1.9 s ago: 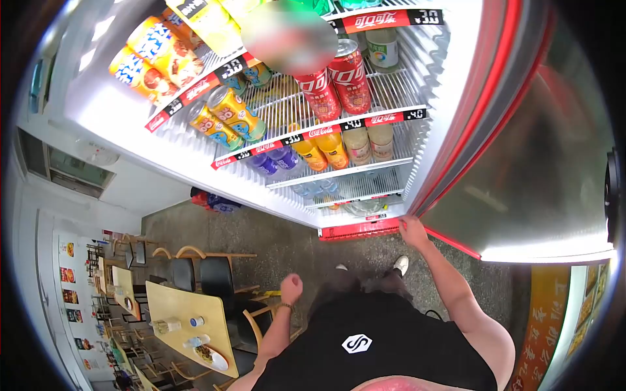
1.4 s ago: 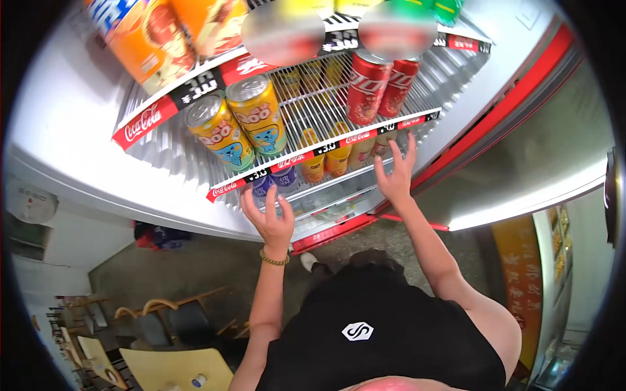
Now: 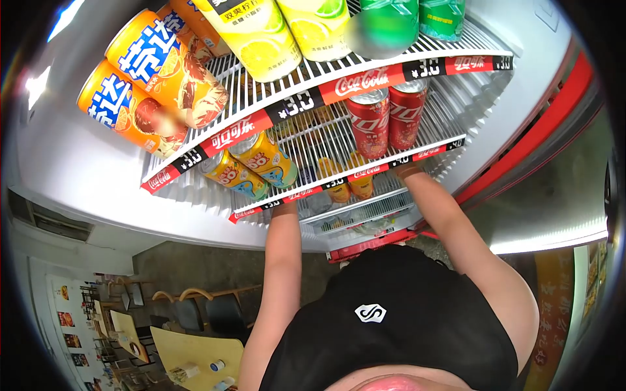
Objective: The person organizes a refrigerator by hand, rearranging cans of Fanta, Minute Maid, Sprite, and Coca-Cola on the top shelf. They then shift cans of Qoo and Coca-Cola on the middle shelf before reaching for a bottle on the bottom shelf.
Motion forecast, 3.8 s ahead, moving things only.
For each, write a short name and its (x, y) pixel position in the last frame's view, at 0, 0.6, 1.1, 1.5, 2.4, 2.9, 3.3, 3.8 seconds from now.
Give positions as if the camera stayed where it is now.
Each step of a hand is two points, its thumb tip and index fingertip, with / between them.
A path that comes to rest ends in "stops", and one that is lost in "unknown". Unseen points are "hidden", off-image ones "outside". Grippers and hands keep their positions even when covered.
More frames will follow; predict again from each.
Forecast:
yellow Qoo can: (233, 176) (233, 176) (233, 176) (233, 176) (254, 163) stops
yellow Qoo can: (265, 161) (265, 161) (265, 161) (265, 161) (282, 151) (292, 157) stops
red Coca-Cola can: (369, 124) (369, 124) (369, 124) (369, 124) (369, 124) (369, 124) (368, 111) (361, 110)
left hand: (295, 155)/(283, 142) (333, 188)/(315, 167) (346, 177)/(331, 160) (310, 220)/(310, 213) (257, 170)/(238, 151) (273, 185)/(251, 171) (383, 144)/(380, 105) (380, 143)/(368, 101)
right hand: (379, 140)/(385, 124) (385, 179)/(391, 159) (353, 179)/(360, 175) (365, 206)/(361, 196) (273, 174)/(280, 136) (378, 170)/(391, 147) (397, 141)/(430, 94) (398, 124)/(409, 96)

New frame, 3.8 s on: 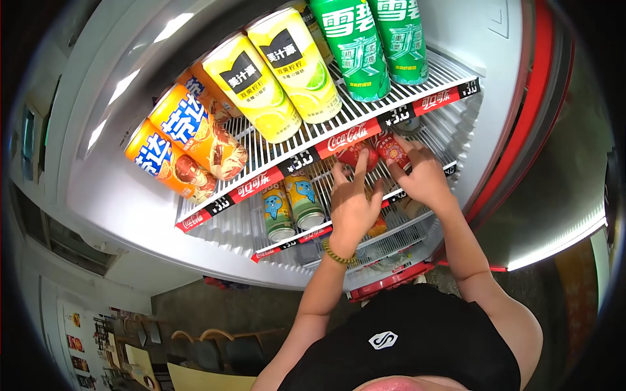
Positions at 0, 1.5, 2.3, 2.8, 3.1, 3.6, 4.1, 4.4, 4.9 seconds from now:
orange Fanta can: (169, 161) (169, 161) (169, 161) (169, 161) (169, 161) (167, 151) (194, 156) stops
orange Fanta can: (199, 132) (199, 132) (199, 132) (199, 132) (199, 132) (187, 115) (204, 95) (201, 89) (192, 98)
yellow Qoo can: (277, 210) (277, 210) (264, 208) (284, 211) stops
red Coca-Cola can: (358, 156) hidden (355, 179) (341, 194) stops
left hand: (378, 182)/(362, 148) (343, 250)/(342, 248) (301, 226)/(280, 213) (282, 230)/(273, 219) (191, 192)/(137, 187) (192, 169)/(140, 154) (194, 163)/(176, 157) (186, 178)/(178, 169) (188, 180)/(178, 172)
right hand: (392, 163)/(399, 137) (342, 167)/(344, 151) (347, 208)/(342, 187) (339, 218)/(328, 205) (234, 202)/(194, 179) (198, 162)/(173, 112) (213, 160)/(205, 134) (218, 150)/(204, 132) (212, 165)/(192, 136)

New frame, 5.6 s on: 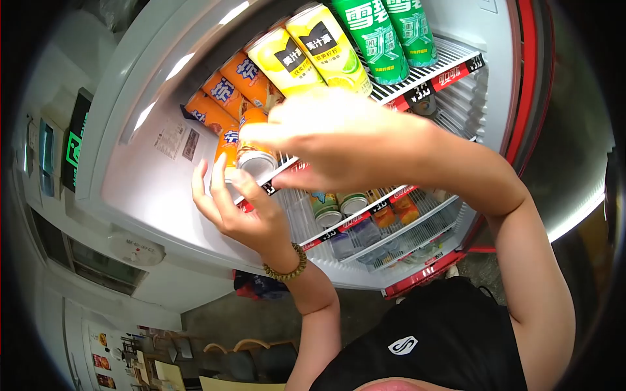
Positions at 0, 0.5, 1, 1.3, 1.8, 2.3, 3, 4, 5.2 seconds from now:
orange Fanta can: (255, 140) (252, 147) (252, 147) (252, 147) (252, 147) (252, 147) (252, 147) (254, 140) (248, 123)
yellow Minute Maid can: (285, 65) (284, 60) (273, 64) (279, 81) (289, 107) (289, 107) (289, 107) (289, 107) (296, 100)
yellow Minute Maid can: (329, 49) (324, 52) (306, 43) (310, 51) (316, 67) (322, 84) (322, 84) (322, 84) hidden
green Sprite can: (372, 39) (372, 39) (372, 39) (372, 39) (372, 39) (344, 15) (397, 67) (376, 60) (376, 60)
green Sprite can: (410, 30) (410, 30) (410, 30) (410, 30) (410, 30) (389, 4) (392, 31) (408, 42) (408, 42)
left hand: (236, 167)/(221, 153) (313, 80)/(241, 53) (299, 83)/(269, 68) (292, 89)/(292, 101) (331, 92)/(297, 47) (383, 41)/(314, 4) (375, 36)/(370, 44) (273, 148)/(242, 133) (257, 139)/(224, 137)
right hand: (282, 172)/(258, 131) (321, 86)/(303, 28) (305, 74)/(291, 7) (302, 72)/(285, 3) (317, 51)/(320, 47) (391, 27)/outside (388, 24)/(383, 18) (380, 107)/(371, 97) (296, 130)/(297, 83)

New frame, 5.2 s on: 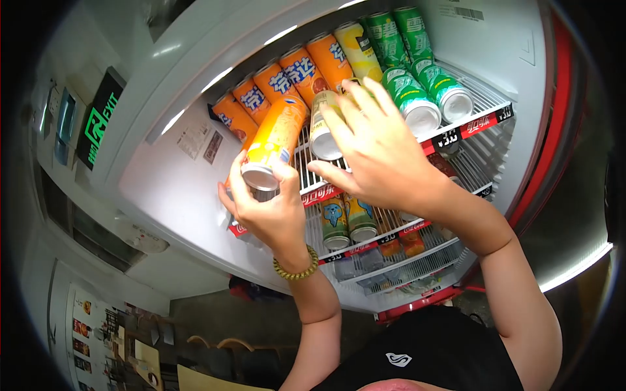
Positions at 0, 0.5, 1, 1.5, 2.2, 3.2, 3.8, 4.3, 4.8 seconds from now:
orange Fanta can: (275, 140) (323, 120) (362, 118) (362, 118) (364, 118) (366, 84) (414, 72) stops
yellow Minute Maid can: (326, 125) (311, 134) (297, 143) (289, 148) stops
yellow Minute Maid can: hidden (369, 98) (390, 96) (395, 97) (403, 98) (363, 125) (350, 125) (350, 124) (344, 128)
green Sprite can: (410, 101) (410, 101) (410, 101) (410, 101) (410, 101) (410, 101) (424, 84) (420, 79) (344, 91)
left hand: (283, 160)/(249, 151) (343, 131)/(301, 120) (309, 147)/(293, 130) (360, 124)/(347, 107) (394, 130)/(365, 104) (395, 98)/(362, 70) (385, 142)/(363, 109) (350, 143)/(341, 123) (363, 159)/(331, 129)
right hand: (323, 158)/(331, 111) (367, 141)/(367, 133) (390, 118)/(390, 101) (385, 102)/(390, 83) (426, 112)/(427, 96) (399, 147)/(394, 126) (434, 103)/(428, 70) (427, 92)/(418, 63) (376, 133)/(355, 113)

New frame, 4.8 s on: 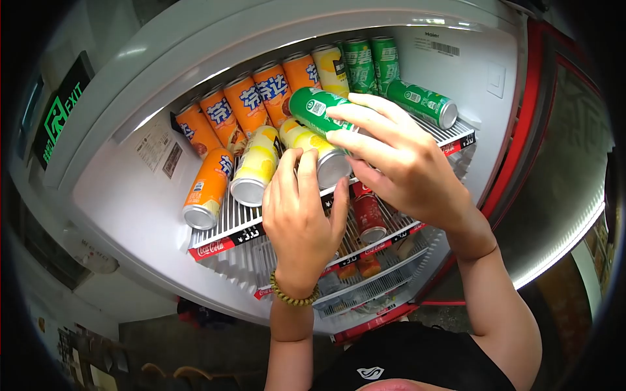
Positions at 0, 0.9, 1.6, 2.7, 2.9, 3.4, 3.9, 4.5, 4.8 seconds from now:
orange Fanta can: (208, 188) (212, 185) (211, 180) (271, 164) (271, 164) (271, 164) (271, 164) (270, 151) (327, 103)
yellow Minute Maid can: (255, 165) (255, 165) (255, 165) (233, 168) (227, 167) (228, 167) (224, 161) (220, 175) (220, 175)
yellow Minute Maid can: (314, 150) (343, 130) (343, 130) (343, 130) (343, 130) (343, 130) (343, 130) (317, 140) (331, 139)
green Sprite can: (325, 112) (370, 112) stops
left hand: (338, 181)/(311, 149) (211, 204)/(200, 188) (217, 184)/(201, 171) (255, 176)/(235, 159) (241, 188)/(228, 173) (250, 194)/(242, 177) (261, 176)/(230, 165) (260, 154)/(251, 142) (326, 127)/(321, 109)
right hand: (357, 155)/(341, 135) (383, 166)/(382, 131) (397, 177)/(395, 154) (402, 159)/(402, 137) (392, 131)/(390, 102) (378, 138)/(371, 112) (370, 134)/(356, 114) (374, 147)/(351, 138) (370, 151)/(360, 138)

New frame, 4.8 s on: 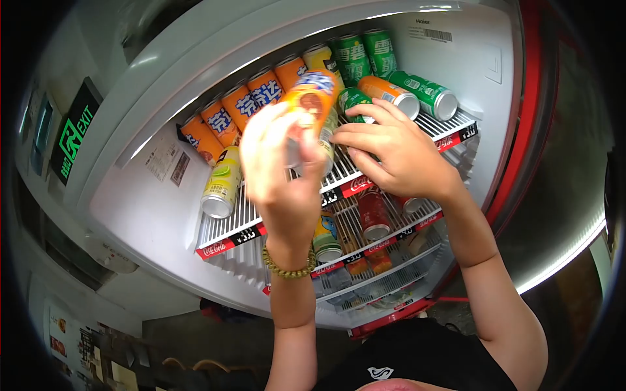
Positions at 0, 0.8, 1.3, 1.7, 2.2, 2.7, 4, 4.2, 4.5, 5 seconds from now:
orange Fanta can: (308, 108) (339, 136) stops
yellow Minute Maid can: (325, 140) (278, 148) (280, 156) (285, 160) (281, 165) (271, 164) (241, 159) (240, 159) (234, 164) (251, 179)
green Sprite can: (356, 106) (356, 106) (370, 114) (369, 110) (279, 127) (295, 140) (290, 156) (289, 157) (277, 159) (279, 158)
green Sprite can: (424, 94) (424, 94) (424, 94) (424, 94) (424, 94) (424, 94) (413, 76) (359, 84) (320, 137) (332, 139)
left hand: (302, 134)/(293, 118) (267, 170)/(251, 149) (276, 185)/(268, 161) (285, 187)/(272, 158) (280, 189)/(268, 158) (267, 186)/(261, 157) (314, 190)/(292, 150) (314, 189)/(291, 152) (305, 192)/(276, 160) (232, 185)/(226, 169)
right hand: (356, 152)/(346, 139) (381, 136)/(380, 107) (373, 140)/(368, 115) (377, 124)/(371, 105) (302, 171)/(290, 154) (307, 189)/(292, 162) (417, 80)/(418, 56) (367, 101)/(362, 73) (329, 161)/(321, 136) (375, 177)/(368, 145)

